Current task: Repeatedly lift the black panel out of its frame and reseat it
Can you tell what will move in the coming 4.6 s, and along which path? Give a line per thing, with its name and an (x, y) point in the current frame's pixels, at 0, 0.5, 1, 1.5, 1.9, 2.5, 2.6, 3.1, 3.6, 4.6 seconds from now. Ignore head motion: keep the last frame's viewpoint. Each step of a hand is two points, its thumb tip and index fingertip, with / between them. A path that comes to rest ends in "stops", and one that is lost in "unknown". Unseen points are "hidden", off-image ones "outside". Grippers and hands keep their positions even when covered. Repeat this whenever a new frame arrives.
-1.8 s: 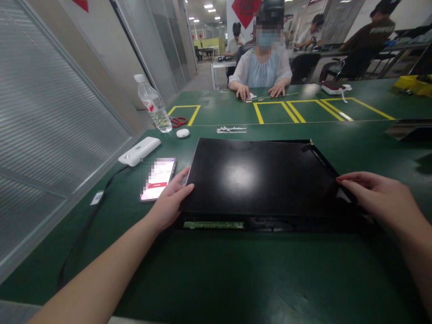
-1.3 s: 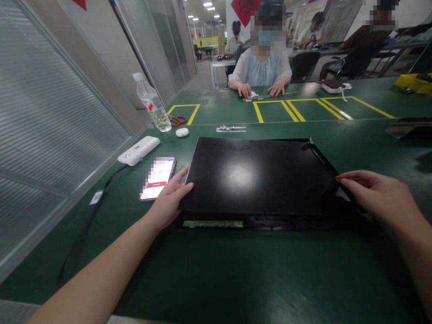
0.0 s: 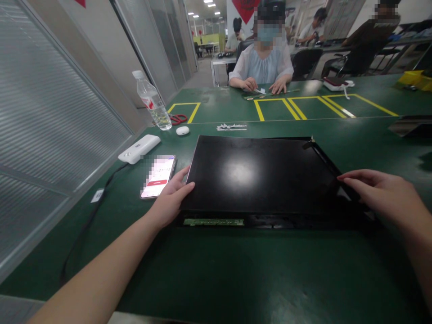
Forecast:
left hand: (200, 184)/(197, 165) (200, 185)/(197, 167) (200, 185)/(198, 165) (199, 184)/(198, 166) (199, 184)/(197, 166) (200, 184)/(198, 166) (199, 183)/(198, 166) (197, 183)/(197, 163) (198, 189)/(197, 170) (199, 192)/(198, 175)

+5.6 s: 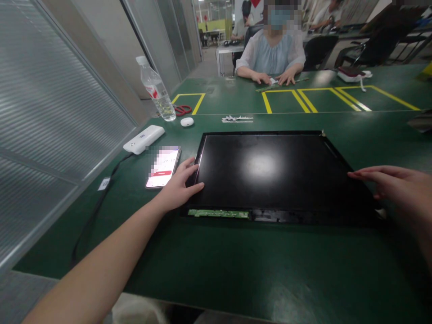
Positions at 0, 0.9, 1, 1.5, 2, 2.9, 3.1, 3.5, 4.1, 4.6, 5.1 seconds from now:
left hand: (204, 184)/(202, 167) (204, 205)/(212, 184) (203, 203)/(213, 187) (203, 201)/(216, 192) (204, 201)/(217, 192) (194, 177)/(195, 166) (195, 178)/(195, 166) (194, 179)/(197, 165) (194, 181)/(196, 173) stops
right hand: (362, 175)/(356, 175) (353, 177)/(352, 177) (355, 177)/(353, 176) (341, 181)/(335, 171) (342, 181)/(336, 174) (358, 176)/(352, 170) (353, 177)/(347, 170) (349, 179)/(344, 170) (352, 184)/(346, 170) (351, 184)/(345, 169) (351, 182)/(347, 172)

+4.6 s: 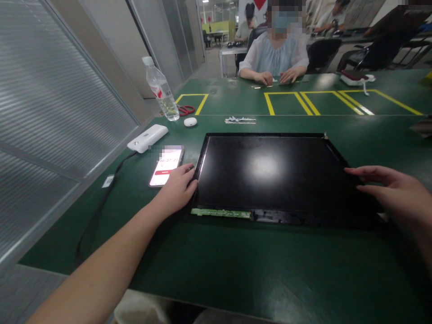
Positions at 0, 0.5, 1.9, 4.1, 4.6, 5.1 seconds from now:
black flat panel: (272, 172) (270, 171) (268, 168) (289, 158) (347, 153) (414, 146)
left hand: (197, 180)/(201, 174) (196, 179)/(199, 174) (206, 181)/(199, 161) (190, 167)/(197, 148) (205, 175)/(208, 164) (209, 189)/(211, 170)

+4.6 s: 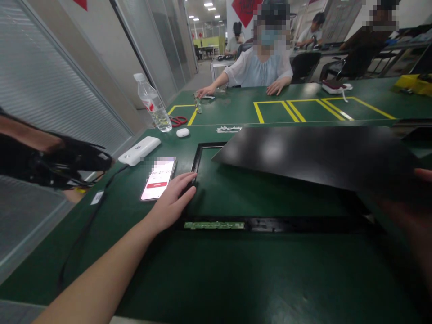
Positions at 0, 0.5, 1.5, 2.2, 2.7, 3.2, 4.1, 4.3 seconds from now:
black flat panel: (331, 158) (388, 150) (392, 155) (389, 152) (350, 156) (302, 161) (246, 168) (247, 169)
left hand: (196, 187)/(200, 175) (201, 200)/(203, 181) (202, 201)/(204, 185) (201, 199)/(204, 183) (192, 182)/(193, 170) (175, 177)/(191, 168) (167, 175)/(177, 156) (173, 178)/(182, 158)
right hand: (409, 172)/(416, 169) (431, 174)/outside (414, 183)/(428, 175) (412, 181)/(428, 172) unknown

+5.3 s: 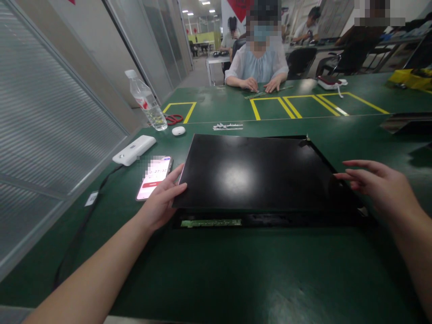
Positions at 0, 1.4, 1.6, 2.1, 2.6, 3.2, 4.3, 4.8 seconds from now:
left hand: (191, 186)/(192, 162) (195, 186)/(193, 166) (196, 186)/(193, 166) (194, 189)/(192, 167) (196, 189)/(194, 166) (193, 183)/(193, 166) (196, 191)/(195, 176) (197, 191)/(196, 176)
right hand: (342, 173)/(342, 166) (338, 178)/(335, 178) (335, 176)/(333, 176) stops

